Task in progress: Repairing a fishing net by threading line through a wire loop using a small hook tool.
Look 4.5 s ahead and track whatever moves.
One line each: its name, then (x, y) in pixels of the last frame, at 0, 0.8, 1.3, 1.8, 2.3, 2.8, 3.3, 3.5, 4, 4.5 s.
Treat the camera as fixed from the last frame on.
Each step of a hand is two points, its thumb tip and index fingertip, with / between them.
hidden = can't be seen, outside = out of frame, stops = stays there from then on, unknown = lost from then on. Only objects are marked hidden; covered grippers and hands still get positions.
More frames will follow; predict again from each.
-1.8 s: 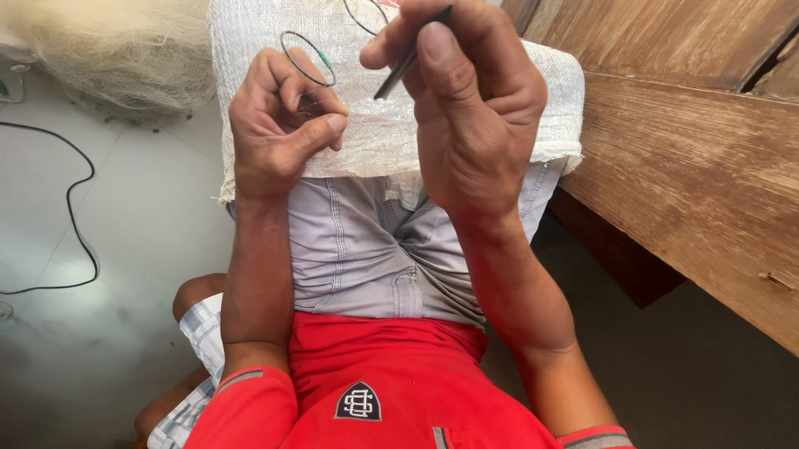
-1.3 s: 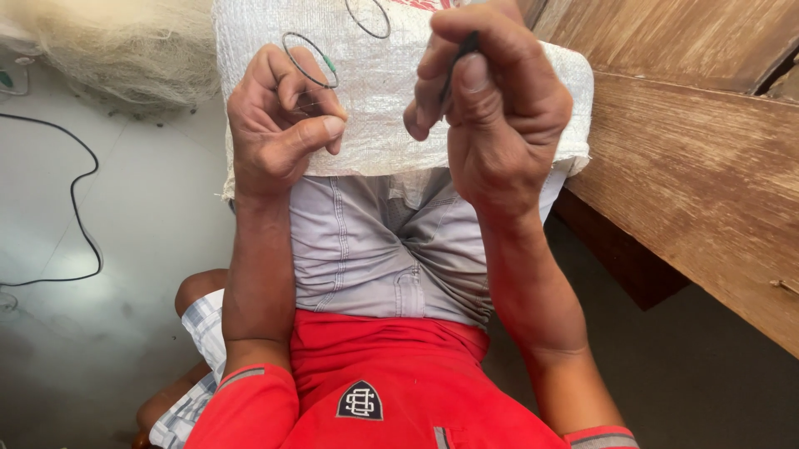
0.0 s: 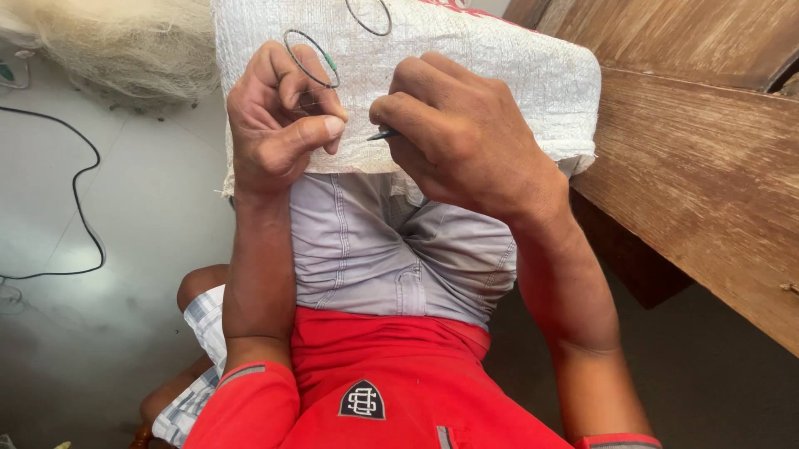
black netting needle: (390, 132) (428, 123) (377, 109) (346, 108) (326, 222) (364, 139) (366, 144) (380, 150) (457, 151) (502, 148)
left hand: (340, 124)/(289, 104) (349, 119)/(298, 115) (347, 122)/(298, 114) (361, 126)/(303, 119) (351, 131)/(300, 119) (351, 131)/(297, 122) stops
right hand: (398, 117)/(385, 117) (407, 130)/(398, 90) (391, 107)/(369, 88) (360, 126)/(353, 83) (338, 245)/(336, 238) (369, 147)/(367, 135) (370, 150)/(368, 137) (386, 139)/(389, 130) (475, 171)/(494, 167) (526, 168)/(535, 163)

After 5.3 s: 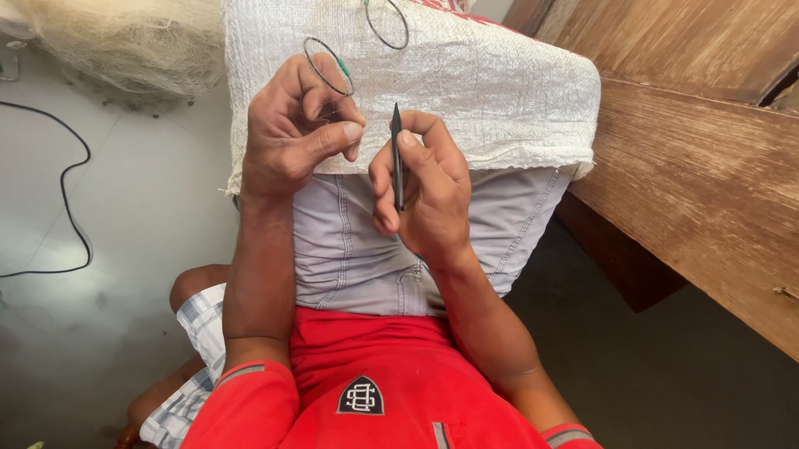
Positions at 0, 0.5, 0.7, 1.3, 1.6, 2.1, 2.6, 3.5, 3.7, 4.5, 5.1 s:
black netting needle: (397, 158) (378, 134) (376, 136) (395, 133) (391, 110) (380, 99) (423, 206) (426, 290) (519, 273) (558, 249) (444, 270)
wire ring with green binding: (328, 66) (329, 69) (330, 70) (333, 71) (335, 71) (334, 71) (330, 71) (354, 90) (367, 90) (347, 91) (319, 88)
left hand: (360, 128)/(307, 122) (360, 130)/(307, 123) (361, 132)/(308, 122) (364, 132)/(316, 124) (369, 130)/(317, 127) (365, 130)/(320, 127) (362, 128)/(311, 126) (374, 142)/(332, 142) (376, 134)/(339, 147) (353, 149)/(296, 148) (331, 143)/(275, 145)
right hand: (405, 136)/(390, 128) (388, 139)/(380, 132) (385, 140)/(377, 133) (400, 124)/(399, 113) (399, 115)/(396, 101) (376, 111)/(375, 67) (433, 238)/(434, 220) (448, 329)/(434, 321) (530, 320)/(534, 301) (608, 214)/(585, 222) (454, 273)/(435, 257)

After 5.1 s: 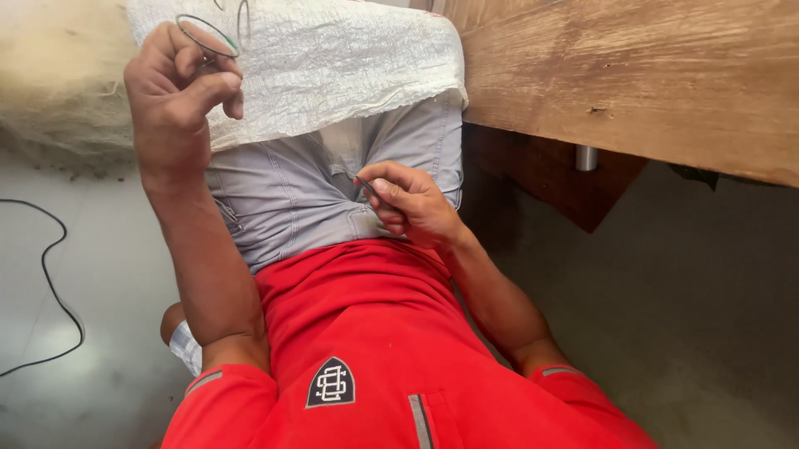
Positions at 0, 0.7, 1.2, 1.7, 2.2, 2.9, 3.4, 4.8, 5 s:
black netting needle: (368, 190) (386, 184) (365, 176) (440, 132) (404, 137) (253, 104) (289, 96) (252, 65) (239, 70)
wire ring with green binding: (207, 36) (216, 31) (214, 16) (204, 8) (145, 21) (166, 31) (214, 27) outside outside
left hand: (232, 83)/(185, 85) (239, 82)/(186, 84) (235, 72)/(185, 69) (232, 59)/(174, 58) (163, 61)/(132, 84) (188, 77)/(167, 96) (229, 71)/(206, 85) (192, 48)/(163, 43) (196, 47)/(161, 41)
right hand: (375, 187)/(360, 182) (395, 191)/(370, 190) (368, 179)/(358, 189) (450, 107)/(427, 133) (415, 141)/(390, 130) (263, 115)/(244, 81) (277, 94)/(277, 74) (241, 56)/(246, 46) (233, 53)/(235, 46)

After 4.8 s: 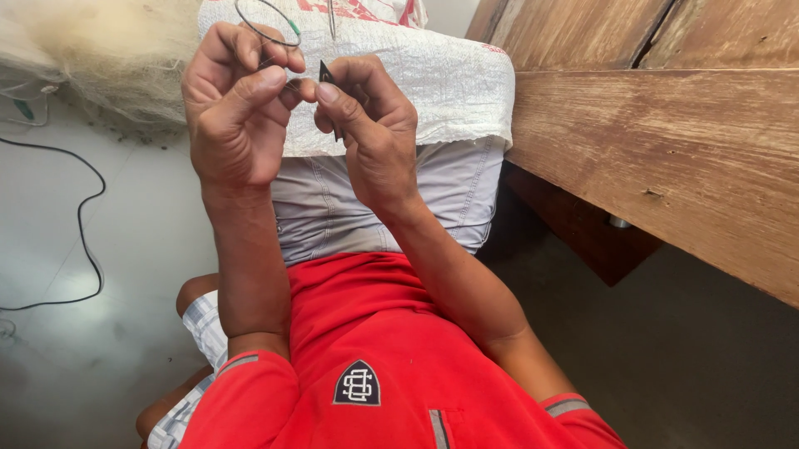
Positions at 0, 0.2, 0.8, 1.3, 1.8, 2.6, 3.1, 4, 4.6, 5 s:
black netting needle: (330, 100) (317, 104) (260, 63) (57, 78) (217, 89) (381, 101) (404, 83) (445, 50) hidden hidden
wire ring with green binding: (267, 17) (264, 18) (287, 65) (290, 62) (293, 59) (302, 48) (277, 58) (282, 55) (295, 77) (295, 88)
left hand: (278, 76)/(253, 68) (282, 77)/(252, 68) (294, 119)/(274, 92) (305, 114)/(287, 106) (303, 88)/(269, 97) (314, 100)/(284, 90) (290, 106)/(266, 97) (308, 116)/(271, 102) (321, 136)/(280, 122) (323, 145)/(279, 134)
right hand: (323, 92)/(328, 81) (317, 89)/(318, 82) (271, 27)/(302, 53) (248, 45)/(233, 49) (356, 30)/(358, 45) (380, 108)/(354, 73) (371, 72)/(389, 56) (412, 26)/(430, 39) (417, 9)/(437, 30) (410, 0)/(429, 18)

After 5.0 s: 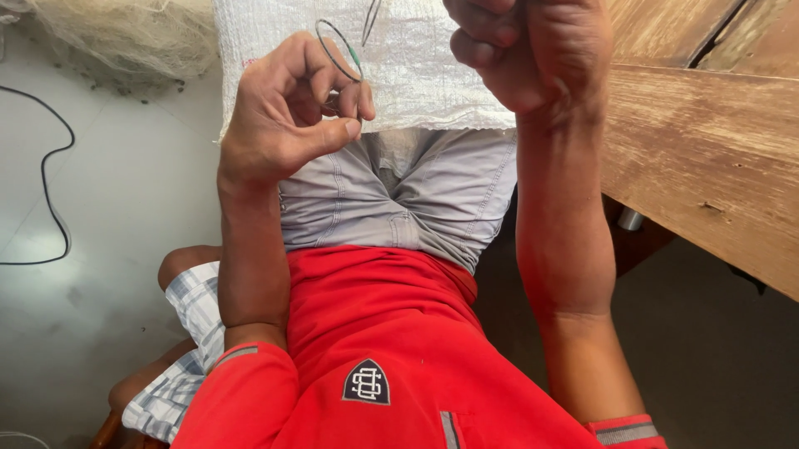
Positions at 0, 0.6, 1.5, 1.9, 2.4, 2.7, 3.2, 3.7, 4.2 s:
black netting needle: hidden hidden (372, 178) (440, 102) (411, 110) (404, 116) (519, 155) (426, 94) (410, 104)
wire ring with green binding: (338, 50) (343, 51) (357, 48) (366, 46) (369, 53) (381, 54) (366, 36) (369, 44) (370, 48)
left hand: (362, 122)/(315, 105) (365, 121)/(320, 103) (366, 113)/(332, 94) (376, 103)/(343, 94) (378, 109)/(346, 100) (386, 109)/(357, 97) (375, 95)/(344, 86) (377, 103)/(344, 94) (377, 105)/(343, 96)
right hand: outside outside/(527, 5) (357, 167)/(357, 140) (440, 101)/(427, 84) (425, 107)/(417, 89) (412, 119)/(410, 98) (502, 152)/(504, 142) (426, 92)/(410, 85) (422, 97)/(418, 95)

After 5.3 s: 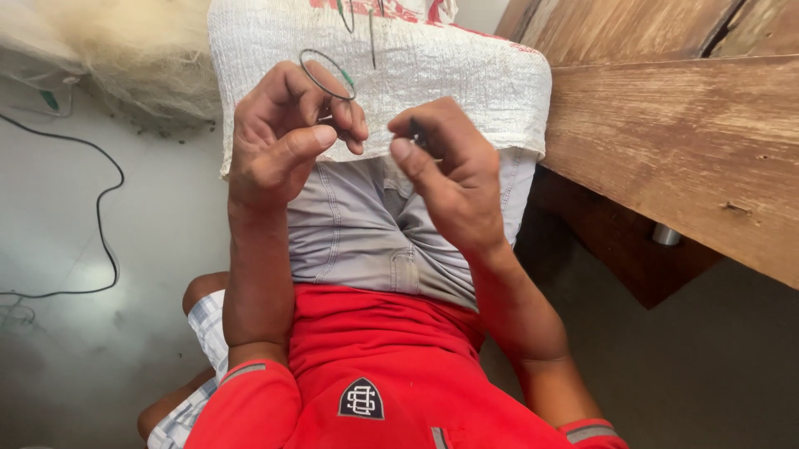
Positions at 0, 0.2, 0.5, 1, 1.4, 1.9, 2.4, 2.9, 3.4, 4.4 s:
black netting needle: (418, 135) (413, 142) (402, 150) (425, 132) (421, 128) (410, 152) (454, 139) (483, 145) (513, 153) (536, 160)
left hand: (331, 130)/(311, 124) (344, 129)/(313, 127) (338, 126)/(302, 124) (336, 116)/(304, 115) (343, 120)/(308, 118) (348, 127)/(303, 113) (338, 121)/(295, 114) (332, 131)/(297, 122) (333, 139)/(300, 127) (340, 132)/(288, 129)
right hand: (397, 142)/(392, 132) (381, 143)/(385, 123) (372, 144)/(356, 133) (394, 123)/(388, 119) (391, 119)/(388, 129) (369, 160)/(374, 165) (415, 144)/(405, 150) (442, 152)/(428, 155) (473, 158)/(458, 160) (493, 164)/(474, 166)

